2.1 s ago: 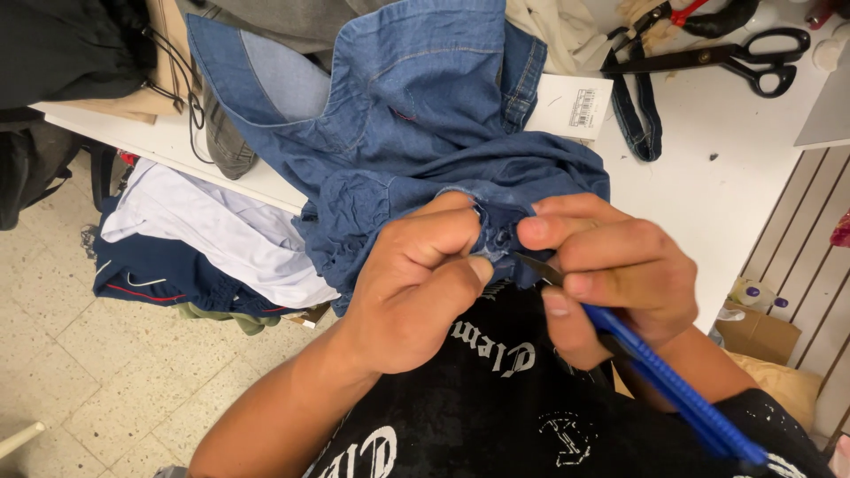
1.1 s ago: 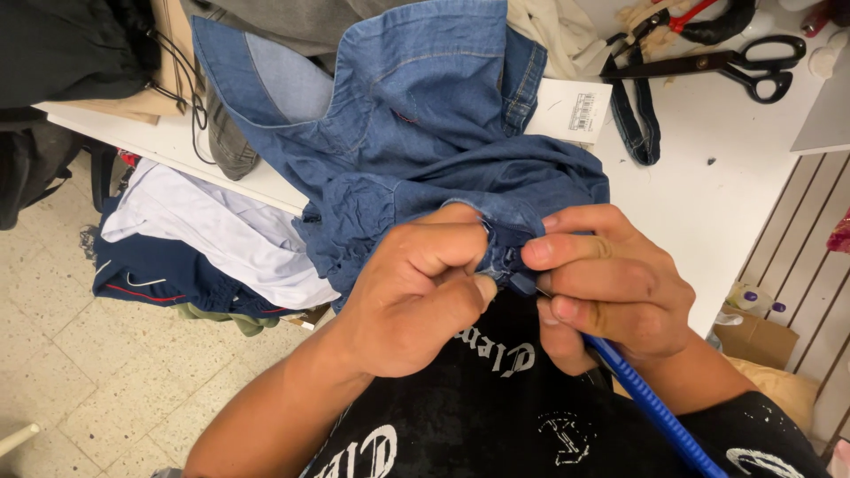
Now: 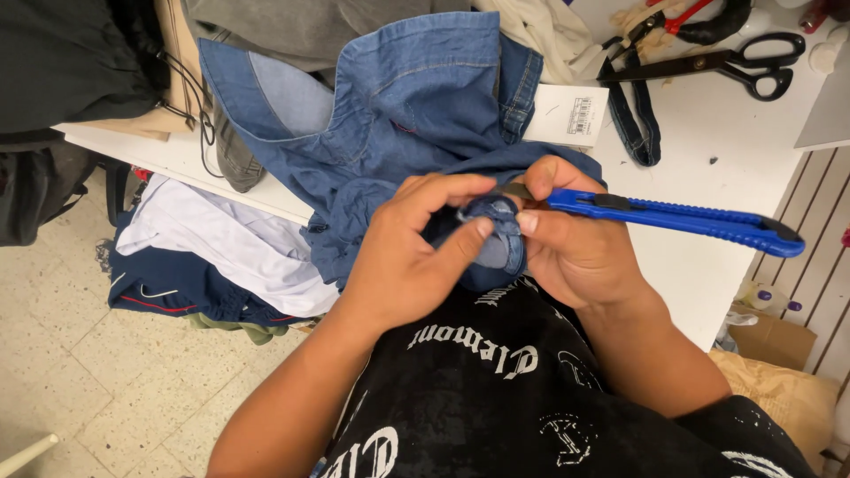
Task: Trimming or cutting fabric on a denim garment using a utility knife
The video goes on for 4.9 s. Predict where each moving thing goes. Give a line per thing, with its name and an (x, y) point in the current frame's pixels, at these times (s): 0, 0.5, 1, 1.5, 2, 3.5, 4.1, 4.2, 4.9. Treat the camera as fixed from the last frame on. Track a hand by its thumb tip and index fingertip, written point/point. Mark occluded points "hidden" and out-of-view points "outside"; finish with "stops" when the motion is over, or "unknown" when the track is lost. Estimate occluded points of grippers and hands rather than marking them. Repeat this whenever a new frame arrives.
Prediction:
blue utility knife: (657, 216) (650, 247) (643, 293) (627, 300) (599, 349) (605, 349) (593, 357) (597, 352) (646, 321)
left hand: (486, 224)/(493, 185) (480, 238)/(467, 247) (469, 255)/(475, 251) (465, 241)/(436, 266) (473, 227)/(438, 256) (488, 252)/(459, 273) (485, 251)/(461, 272) (488, 252)/(461, 273) (492, 252)/(477, 258)
right hand: (519, 219)/(537, 197) (503, 244)/(536, 210) (489, 253)/(527, 237) (494, 228)/(530, 215) (528, 285)/(518, 263) (535, 286)/(564, 284) (526, 276)/(542, 275) (531, 276)/(544, 277) (609, 244)/(600, 230)

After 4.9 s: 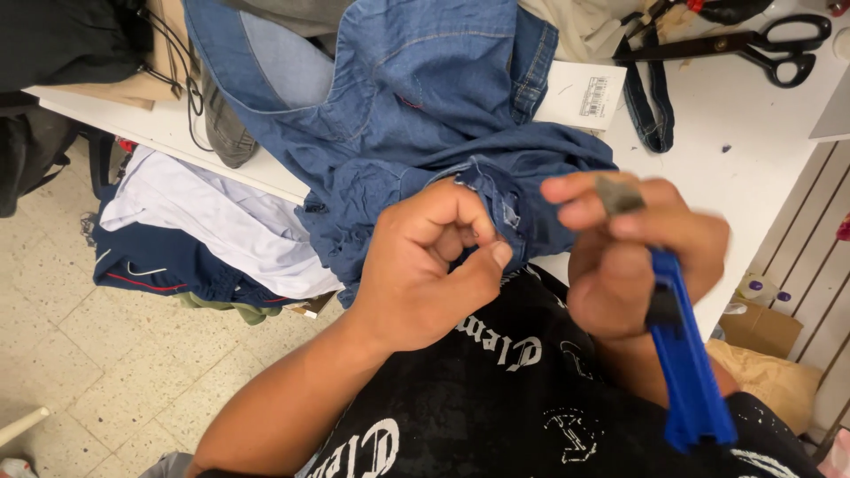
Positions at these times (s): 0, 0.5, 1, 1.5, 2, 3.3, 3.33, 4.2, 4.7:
blue utility knife: (673, 325) (641, 270) (661, 265) (694, 233) (638, 375) (621, 358) (623, 359) (631, 279) (626, 257)
left hand: (503, 244)/(488, 251) (464, 228)/(460, 247) (458, 215)/(469, 239) (496, 237)/(513, 255) (506, 230)/(478, 265) (499, 255)/(445, 282) (498, 256)/(442, 281) (467, 238)/(436, 268) (480, 222)/(469, 251)
right hand: (636, 241)/(626, 226) (483, 226)/(526, 201) (513, 220)/(542, 192) (526, 223)/(567, 199) (584, 347)/(565, 310) (559, 300)/(573, 292) (558, 300)/(572, 294) (496, 221)/(538, 202) (482, 215)/(522, 199)

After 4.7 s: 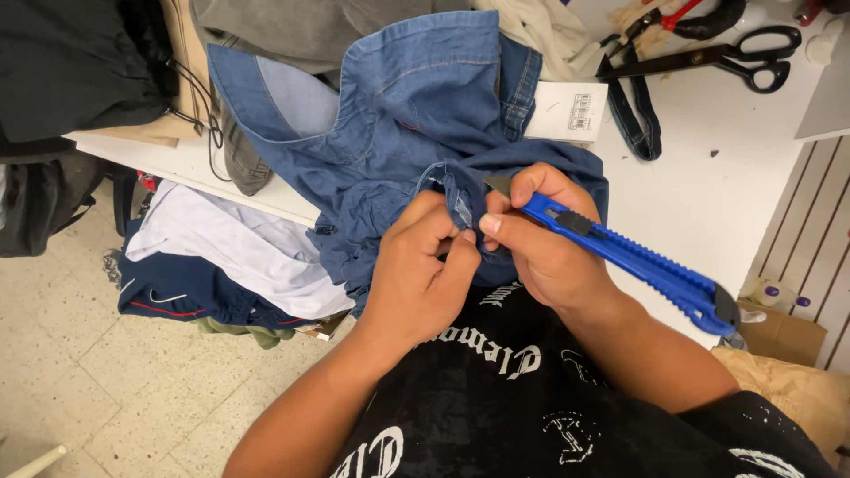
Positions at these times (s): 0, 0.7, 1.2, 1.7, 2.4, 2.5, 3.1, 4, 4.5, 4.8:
blue utility knife: (615, 252) (614, 348) (598, 322) (583, 324) (654, 312) (645, 300) (607, 305) (611, 257) (604, 245) (581, 267)
left hand: (475, 225)/(466, 252) (479, 221)/(494, 247) (493, 220)/(508, 243) (490, 220)/(502, 248) (481, 243)/(495, 263) (480, 244)/(496, 255) (463, 233)/(459, 250) (471, 236)/(471, 249) (457, 243)/(459, 228) (452, 232)/(442, 212)
right hand: (478, 221)/(515, 205) (539, 273)/(529, 257) (542, 269)/(565, 256) (535, 269)/(550, 257) (590, 263)/(599, 234) (562, 239)/(566, 217) (504, 230)/(541, 240) (476, 233)/(514, 215) (477, 214)/(510, 204) (476, 277)/(501, 207)

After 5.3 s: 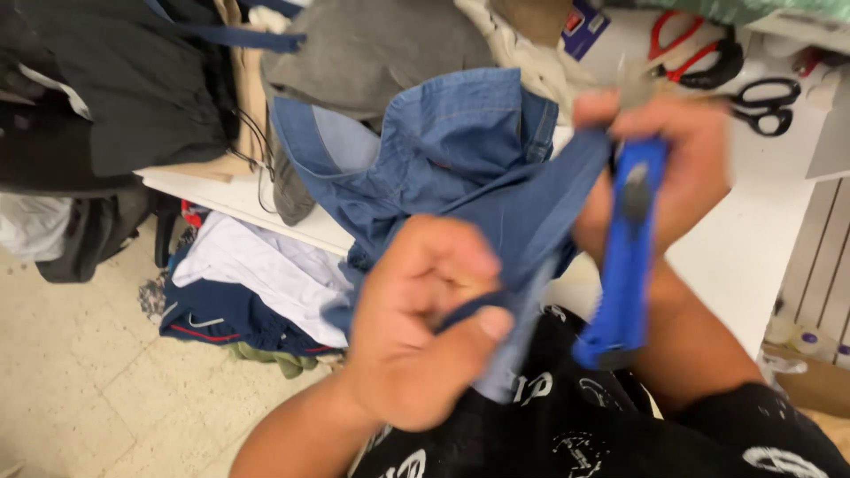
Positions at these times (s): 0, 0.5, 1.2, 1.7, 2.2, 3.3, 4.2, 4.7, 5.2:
blue denim garment: (445, 193) (457, 198) (460, 186) (451, 181) (453, 185) (449, 182) (476, 179) (523, 179) (446, 197)
blue utility knife: (628, 232) (655, 146) (633, 331) (631, 334) (655, 289) (643, 317) (734, 268) (691, 206) (654, 153)
left hand: (501, 314)/(483, 275) (700, 283)/(685, 285) (535, 266)/(520, 291) (512, 246)/(500, 284) (519, 265)/(515, 292) (508, 243)/(501, 249) (543, 280)/(523, 262) (492, 303)/(510, 262) (543, 275)/(532, 234)
right hand: (594, 120)/(627, 127) (505, 146)/(533, 78) (539, 268)/(567, 265) (527, 290)/(553, 264) (538, 263)/(566, 251) (537, 270)/(565, 241) (682, 146)/(717, 157) outside (521, 129)/(553, 123)

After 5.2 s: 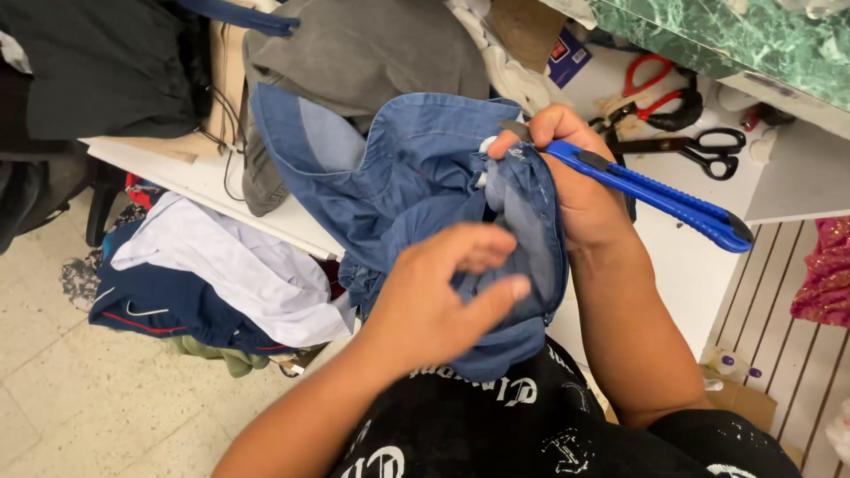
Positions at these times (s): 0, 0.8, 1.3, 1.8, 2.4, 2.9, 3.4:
blue denim garment: (432, 206) (444, 193) (442, 195) (435, 194) (440, 193) (442, 193) (448, 186)
blue utility knife: (635, 186) (647, 304) (607, 324) (642, 347) (642, 349) (655, 327) (671, 332)
left hand: (524, 294)/(514, 251) (518, 243)/(518, 214) (506, 252)/(493, 238) (493, 237)/(496, 233) (514, 236)/(530, 231) (516, 244)/(513, 249) (531, 257)/(502, 237)
right hand: (512, 147)/(544, 145) (553, 237)/(583, 226) (513, 252)/(535, 238) (567, 303)/(554, 266) (580, 285)/(593, 264) (574, 279)/(573, 257) (578, 275)/(579, 255)

